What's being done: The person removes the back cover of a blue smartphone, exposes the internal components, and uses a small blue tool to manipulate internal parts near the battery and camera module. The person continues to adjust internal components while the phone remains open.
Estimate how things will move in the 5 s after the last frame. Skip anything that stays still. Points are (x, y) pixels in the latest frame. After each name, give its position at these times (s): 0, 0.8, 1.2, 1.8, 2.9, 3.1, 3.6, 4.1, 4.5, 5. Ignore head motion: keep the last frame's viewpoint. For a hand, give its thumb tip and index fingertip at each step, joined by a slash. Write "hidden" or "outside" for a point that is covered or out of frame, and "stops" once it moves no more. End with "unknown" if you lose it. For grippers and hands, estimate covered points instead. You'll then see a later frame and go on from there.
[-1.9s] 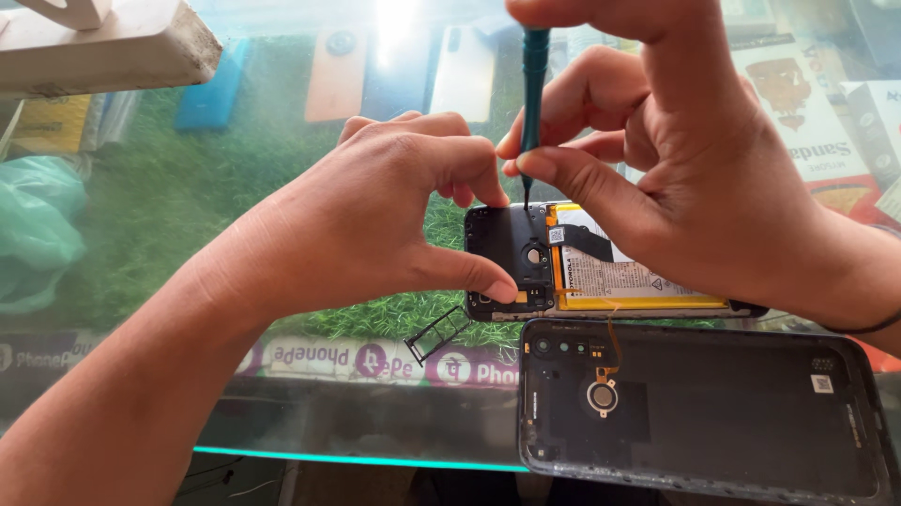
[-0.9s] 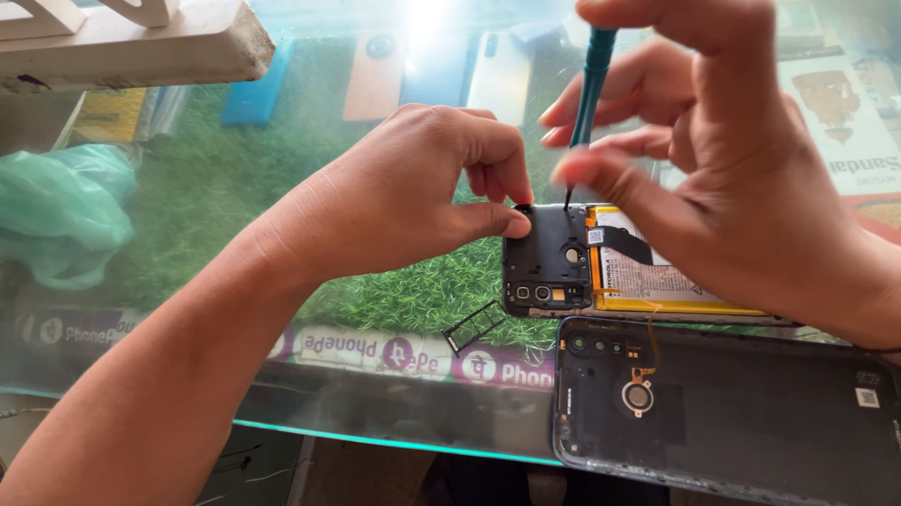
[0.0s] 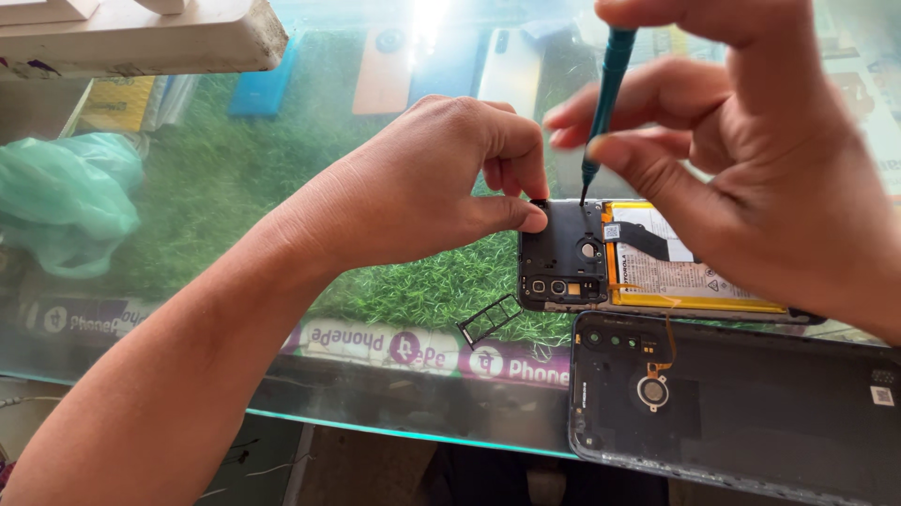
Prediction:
blue precision screwdriver: (604, 110) (617, 97) (611, 93) (611, 84) (610, 87) (622, 80) (576, 94) (553, 115) (546, 113) (532, 118)
left hand: (540, 223)/(523, 197) (522, 194)/(528, 196) (532, 250)/(525, 199) (527, 263)/(518, 200) stops
right hand: (599, 156)/(627, 16) (604, 143)/outside (616, 130)/outside (605, 142)/outside (609, 131)/outside (620, 124)/outside (566, 145)/(640, 2) (556, 160)/(592, 19) (535, 169)/(567, 8) (529, 179)/(560, 12)

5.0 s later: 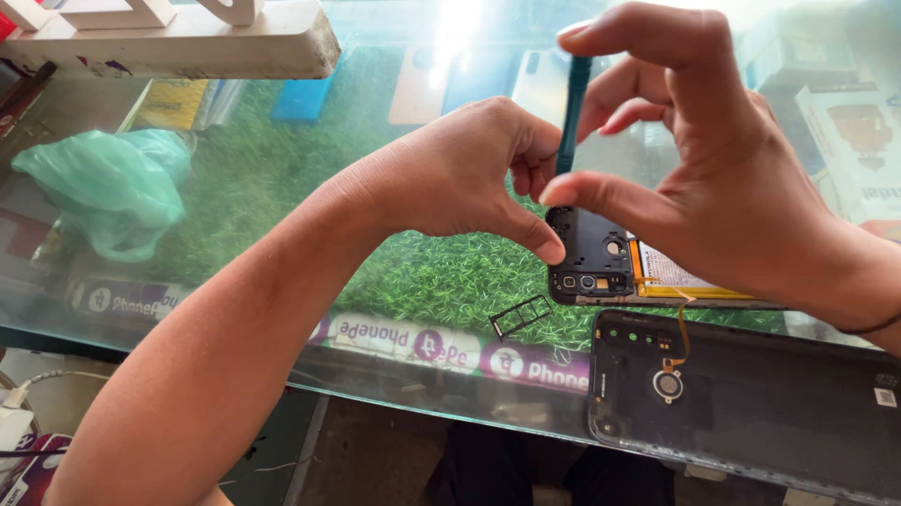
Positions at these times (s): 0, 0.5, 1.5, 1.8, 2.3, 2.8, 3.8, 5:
blue precision screwdriver: (570, 129) (562, 121) (567, 132) (572, 134) (583, 126) (631, 108) (609, 201) (670, 205)
opened smartphone with exposed battery: (669, 266) (665, 267) (662, 276) (664, 275) (669, 277) (684, 267) (683, 264) (690, 261)
left hand: (551, 261)/(540, 206) (552, 263)/(551, 206) (555, 266)/(544, 209) (559, 270)/(559, 211) (563, 269)/(561, 213) (560, 269)/(563, 215) (562, 274)/(561, 219) (556, 299)/(564, 214)
right hand: (562, 185)/(602, 40) (556, 192)/(583, 43) (548, 186)/(582, 50) (561, 193)/(592, 60) (572, 176)/(609, 29) (615, 166)/(688, 16) (614, 237)/(664, 110) (632, 310)/(629, 204)

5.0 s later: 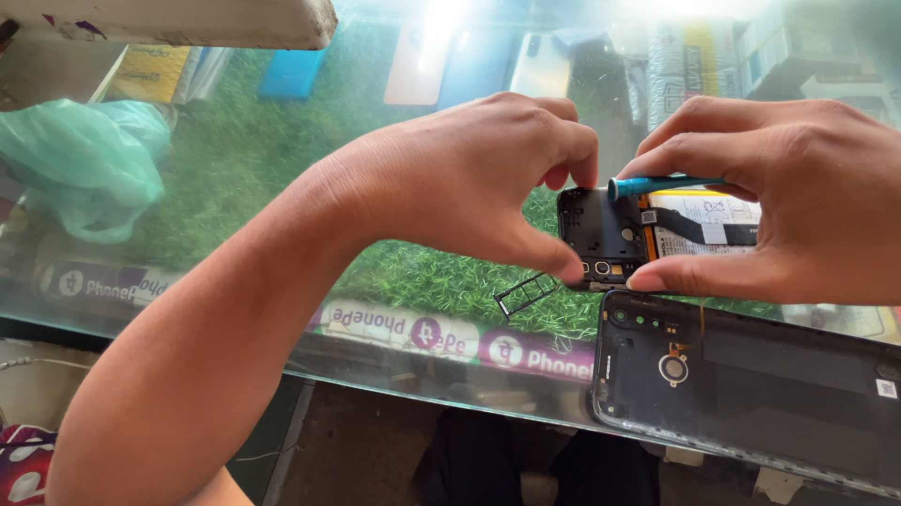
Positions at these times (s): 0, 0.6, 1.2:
blue precision screwdriver: (676, 183) (669, 223) (645, 253)
opened smartphone with exposed battery: (697, 239) (694, 241) (671, 260)
left hand: (562, 276)/(569, 190) (548, 242)/(567, 197) (552, 292)/(562, 201)
right hand: (635, 289)/(634, 182) (659, 291)/(625, 205) (662, 293)/(627, 210)

